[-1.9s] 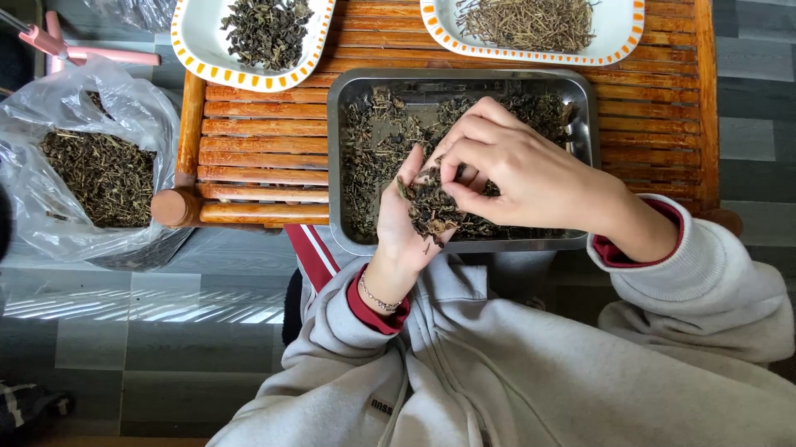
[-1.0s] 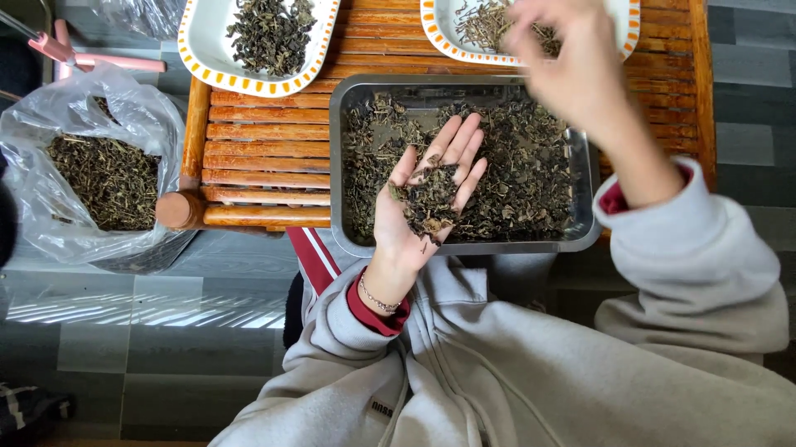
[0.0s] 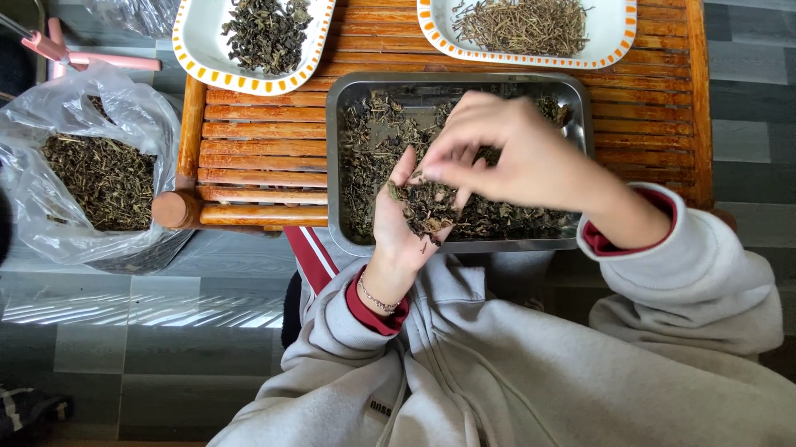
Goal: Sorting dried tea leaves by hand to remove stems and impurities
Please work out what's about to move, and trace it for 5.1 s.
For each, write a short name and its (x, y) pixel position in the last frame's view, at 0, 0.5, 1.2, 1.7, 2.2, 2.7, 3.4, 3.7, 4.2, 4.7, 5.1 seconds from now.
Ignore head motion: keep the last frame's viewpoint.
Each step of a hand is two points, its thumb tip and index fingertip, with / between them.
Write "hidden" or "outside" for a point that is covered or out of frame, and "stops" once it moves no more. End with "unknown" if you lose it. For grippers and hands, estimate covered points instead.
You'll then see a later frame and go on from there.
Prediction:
left hand: (413, 149)/(454, 137) (405, 143)/(446, 108) (410, 142)/(450, 111) (415, 145)/(451, 118) (417, 149)/(450, 131) (418, 150)/(442, 145) (415, 145)/(454, 116) stops
right hand: (425, 174)/(423, 173) (517, 3)/outside (434, 214)/(437, 191) (431, 201)/(436, 187) (439, 190)/(449, 180) (440, 182)/(460, 179) (468, 112)/(480, 111) unknown

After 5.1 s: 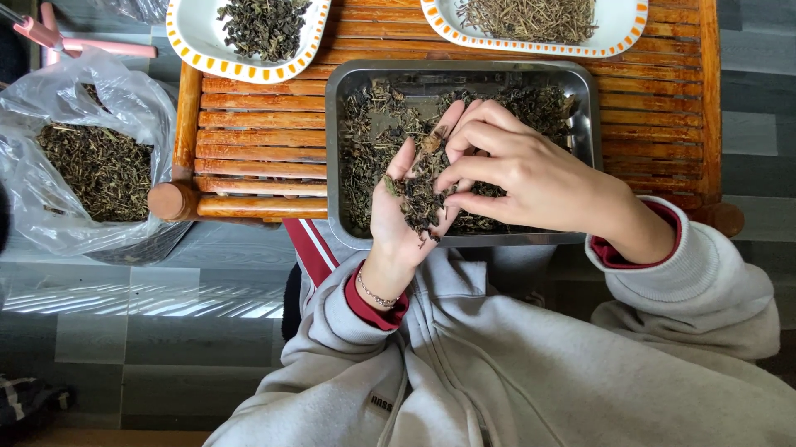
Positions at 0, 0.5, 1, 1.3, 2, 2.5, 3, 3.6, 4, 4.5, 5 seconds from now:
right hand: (445, 205)/(443, 187) (458, 205)/(464, 188) (543, 13)/(554, 19) (466, 190)/(469, 172) (456, 203)/(462, 187) (455, 202)/(464, 186) (442, 218)/(453, 196) (447, 207)/(452, 201) (451, 202)/(459, 198) (542, 9)/(536, 34) outside/(520, 18)

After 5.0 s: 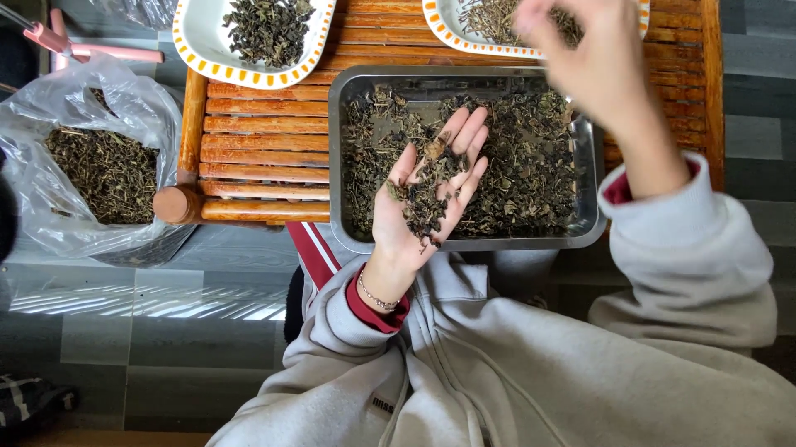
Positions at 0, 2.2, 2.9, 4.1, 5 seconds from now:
right hand: (525, 5)/(518, 25) (560, 7)/outside (435, 188)/(434, 180) (426, 211)/(436, 202) (440, 173)/(467, 177)

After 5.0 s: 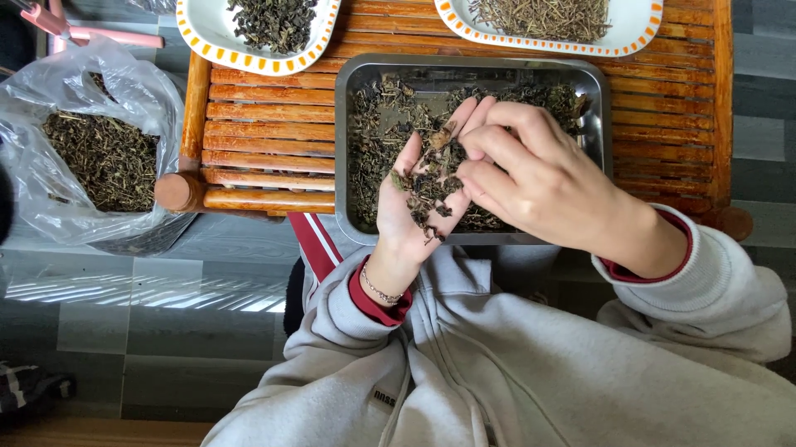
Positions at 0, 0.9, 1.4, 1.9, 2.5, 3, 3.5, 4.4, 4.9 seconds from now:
left hand: (420, 132)/(471, 100) (422, 133)/(466, 99) (425, 141)/(458, 126) (431, 139)/(472, 100) (435, 141)/(473, 104) (435, 142)/(473, 111) (431, 143)/(465, 113) stops
right hand: (456, 165)/(483, 169) (540, 22)/(534, 10) (449, 178)/(448, 161) (482, 106)/(483, 96) (482, 105)/(490, 94) (477, 105)/(494, 97) (466, 97)/(495, 90) (482, 108)/(495, 106) (477, 108)/(490, 112)

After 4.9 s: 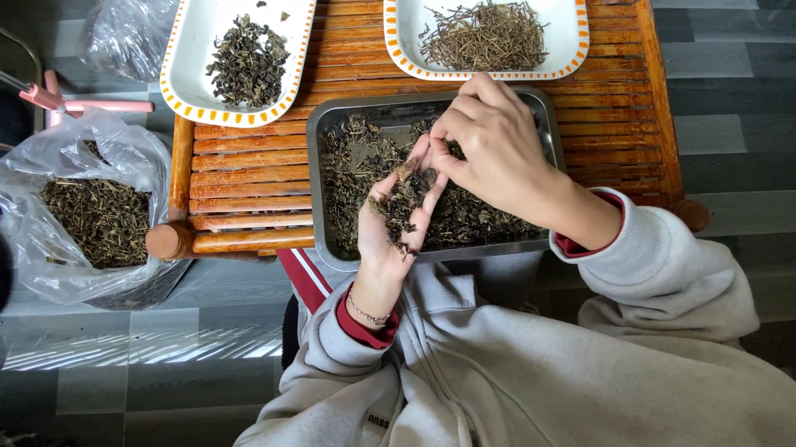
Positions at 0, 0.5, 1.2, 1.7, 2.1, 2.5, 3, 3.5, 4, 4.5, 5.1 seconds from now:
handful of dried tea leaves: (402, 205) (403, 206) (402, 203) (408, 208) (410, 210) (433, 199) (429, 199) (425, 197) (422, 196) (419, 197) (408, 190)
left hand: (396, 174)/(421, 143) (396, 174)/(424, 137) (397, 173)/(425, 135) (404, 177)/(434, 140) (406, 179)/(435, 142) (427, 162)/(464, 120) (421, 164)/(456, 120) (418, 163)/(450, 122) (414, 165)/(444, 124) (408, 165)/(437, 123) (395, 156)/(426, 110)
right hand: (429, 137)/(441, 139) (459, 80)/(461, 86) (510, 33)/(506, 37) (471, 236)/(466, 233) (464, 242)/(458, 240) (490, 204)/(485, 206) (435, 231)/(437, 224) (424, 223)/(426, 217) (433, 210)/(432, 206) (489, 172)/(494, 182) outside

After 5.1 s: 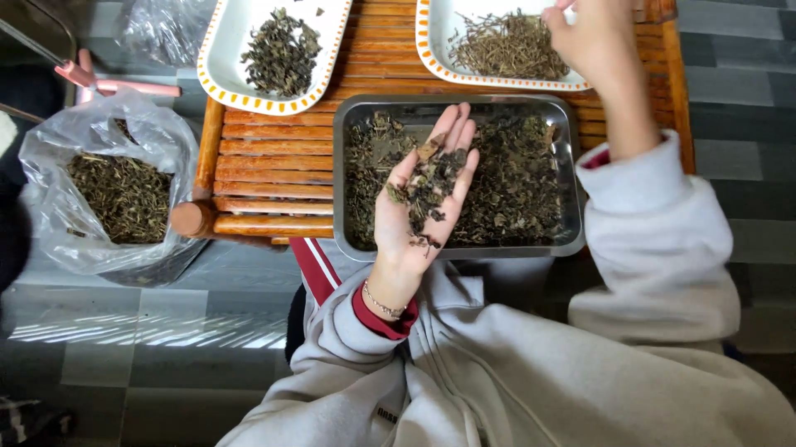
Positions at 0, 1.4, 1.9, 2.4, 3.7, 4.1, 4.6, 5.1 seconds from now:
left hand: (418, 154)/(451, 112) (417, 159)/(443, 117) (419, 160)/(442, 120) (416, 161)/(437, 119) (408, 154)/(430, 111) stops
right hand: (552, 8)/(563, 15) (446, 215)/(452, 209) (439, 218)/(450, 213) (458, 219)/(470, 215) (441, 235)/(445, 225) (433, 227)/(438, 217) (434, 222)/(441, 218) (433, 223)/(444, 217)

